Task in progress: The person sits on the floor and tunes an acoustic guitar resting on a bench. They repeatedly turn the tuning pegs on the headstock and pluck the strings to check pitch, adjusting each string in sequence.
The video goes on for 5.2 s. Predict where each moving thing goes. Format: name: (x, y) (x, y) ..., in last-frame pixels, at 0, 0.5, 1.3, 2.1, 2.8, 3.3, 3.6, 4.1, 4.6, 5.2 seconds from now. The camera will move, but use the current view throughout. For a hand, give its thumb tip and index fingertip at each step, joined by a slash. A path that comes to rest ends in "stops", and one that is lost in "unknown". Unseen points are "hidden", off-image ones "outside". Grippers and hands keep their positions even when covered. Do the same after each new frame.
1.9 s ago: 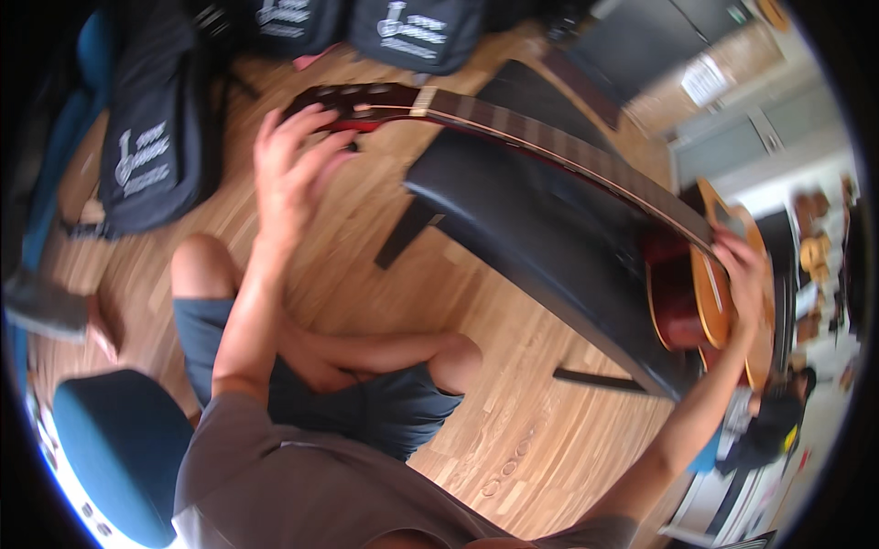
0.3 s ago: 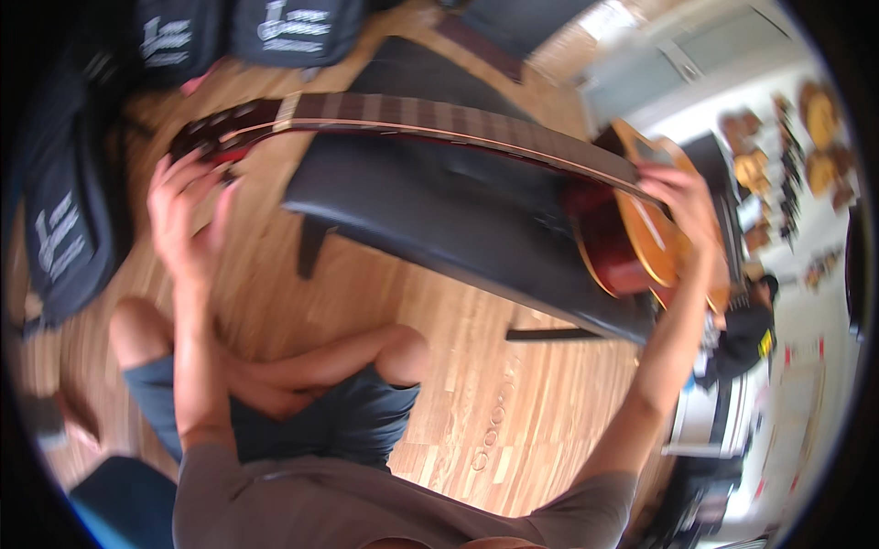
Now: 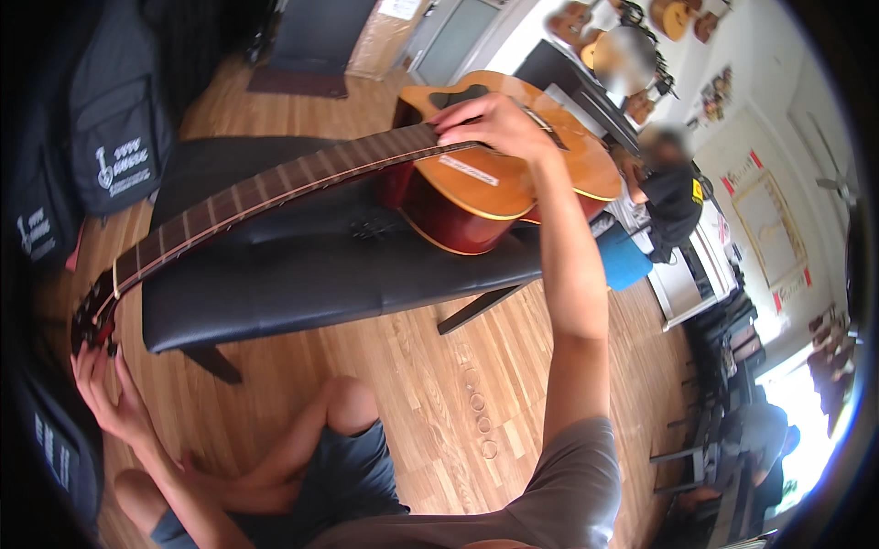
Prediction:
acoustic guitar: (391, 145) (401, 145) (396, 148) (367, 160) stops
left hand: (108, 354)/(99, 349) (106, 350)/(97, 347) (111, 346)/(104, 349) (126, 340)/(115, 349) (123, 339)/(118, 351) (121, 336)/(120, 351) (120, 336)/(119, 349) (116, 333)/(129, 348) (111, 330)/(136, 343) (97, 341)/(140, 341)
right hand: (442, 141)/(438, 129) (437, 145)/(433, 132) (439, 147)/(437, 134) (455, 132)/(453, 129) (456, 132)/(453, 128) stops

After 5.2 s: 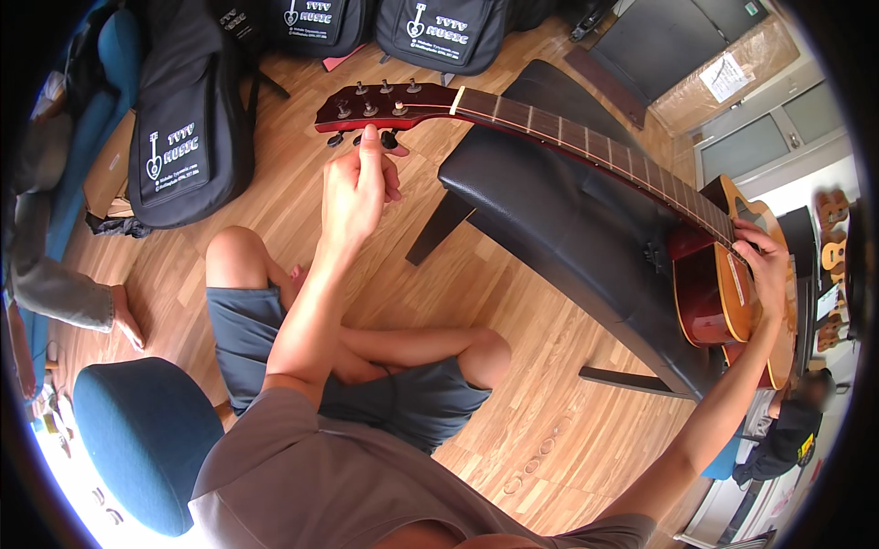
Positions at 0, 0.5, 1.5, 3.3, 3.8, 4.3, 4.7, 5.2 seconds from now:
acoustic guitar: (695, 209) (698, 210) (709, 211) (696, 223) (662, 181) (698, 225) (694, 213) (693, 210)
left hand: (370, 124)/(401, 162) (362, 126)/(395, 166) (361, 110)/(369, 93) (412, 168)/(414, 133) (413, 161)/(416, 140) (421, 164)/(415, 140) (402, 171)/(397, 153) (399, 168)/(396, 151)
right hand: (738, 244)/(738, 232) (737, 242)/(737, 234) (733, 241)/(737, 229) (753, 283)/(756, 278) unknown

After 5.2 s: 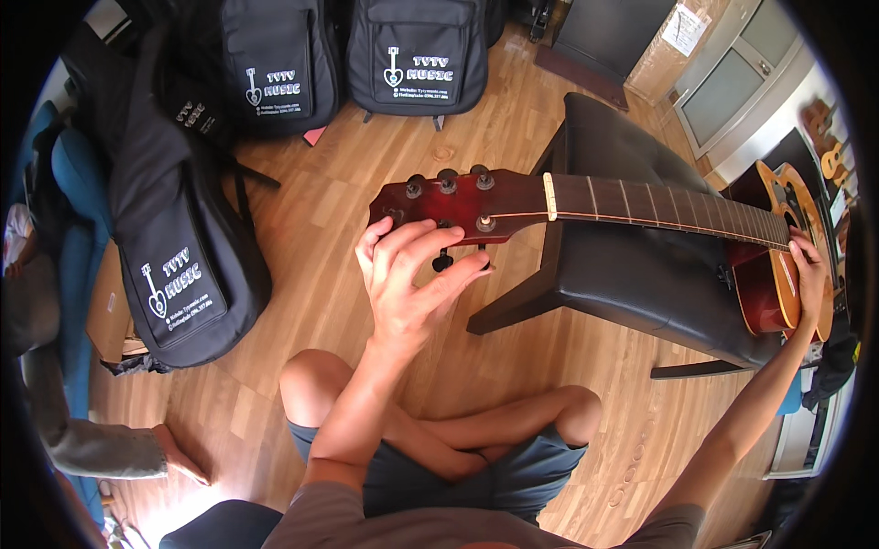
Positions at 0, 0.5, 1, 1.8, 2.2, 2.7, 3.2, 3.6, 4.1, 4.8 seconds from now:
acoustic guitar: (753, 224) (754, 225) (752, 223) (753, 225) (758, 224) (765, 226) (783, 239) (779, 234) (780, 236) (747, 219)
left hand: (477, 271)/(479, 259) (479, 269)/(481, 258) (484, 271)/(476, 255) (504, 297)/(472, 209) (494, 292)/(481, 254) (448, 275)/(450, 248) (445, 268)/(445, 240) (455, 271)/(456, 246) (459, 276)/(460, 247) unknown
right hand: (796, 245)/(794, 237) (795, 244)/(793, 237) (795, 243)/(793, 235) (794, 245)/(793, 236) (791, 244)/(790, 236) (799, 224)/(793, 233) (798, 231)/(793, 244) (797, 231)/(793, 242) (804, 234)/(802, 234) (789, 240)/(793, 246)

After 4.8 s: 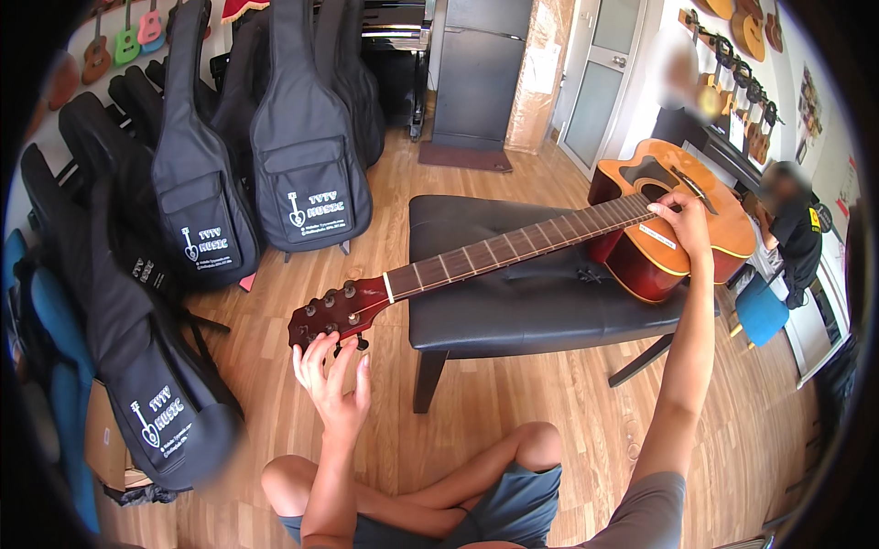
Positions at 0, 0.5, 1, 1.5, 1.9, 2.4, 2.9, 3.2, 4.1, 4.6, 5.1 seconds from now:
right hand: (653, 205)/(663, 207) (646, 210)/(655, 207) (648, 205)/(657, 207) (648, 202)/(658, 205) (647, 206)/(657, 204) (646, 205)/(656, 203) (638, 202)/(650, 202) (621, 187)/(632, 190) (637, 179)/(643, 182) (630, 181)/(634, 182) (630, 182)/(635, 181)

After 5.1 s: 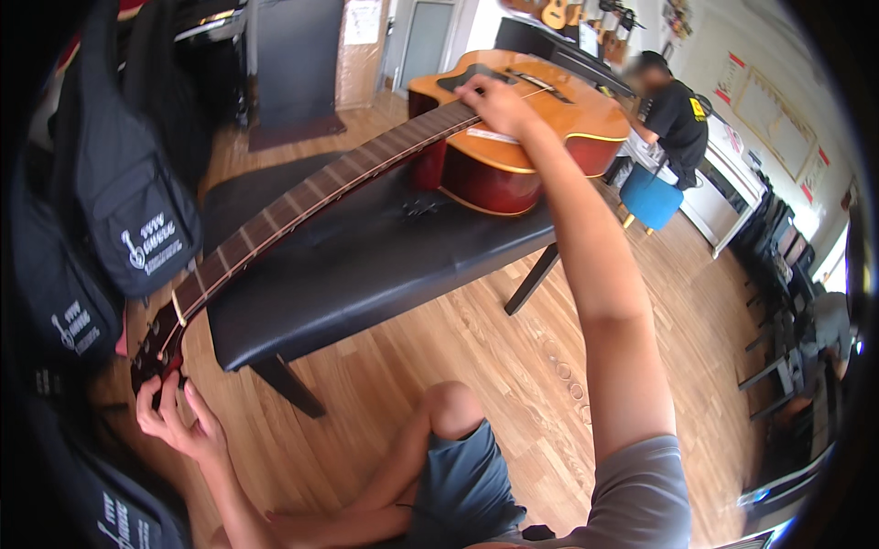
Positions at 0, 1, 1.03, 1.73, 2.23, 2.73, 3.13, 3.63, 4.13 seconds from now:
acoustic guitar: (426, 129) (393, 151) (389, 147) (410, 136) (413, 136) (415, 134) (420, 131) (419, 133) (400, 137)
left hand: (181, 383)/(168, 371) (198, 386)/(182, 371) (195, 388)/(178, 373) (190, 388)/(175, 373) (189, 386)/(170, 374) (188, 388)/(168, 379) (188, 387)/(170, 378) (201, 382)/(181, 374) (208, 383)/(187, 375)
right hand: (457, 91)/(466, 91) (458, 118)/(467, 102) (455, 116)/(463, 100) (456, 124)/(469, 97) (455, 120)/(468, 97) (455, 123)/(467, 99) (470, 96)/(482, 94) (497, 92)/(517, 96) (473, 84)/(508, 101)

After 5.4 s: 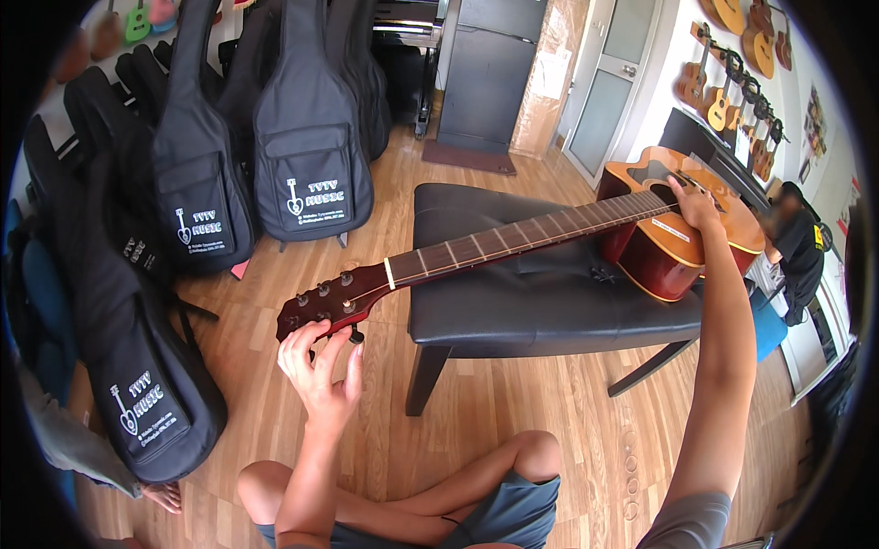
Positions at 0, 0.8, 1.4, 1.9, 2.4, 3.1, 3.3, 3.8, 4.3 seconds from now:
acoustic guitar: (617, 210) (612, 209) (599, 213) (597, 216) (607, 216) (575, 224) (579, 223) (560, 224) (562, 224)
right hand: (666, 178)/(694, 184) (681, 179)/(699, 189) (680, 181)/(700, 202) (648, 192)/(672, 218) (496, 265)/(553, 257) (588, 222)/(587, 216) (594, 216)/(595, 209) (578, 216)/(574, 199) (600, 199)/(604, 191)

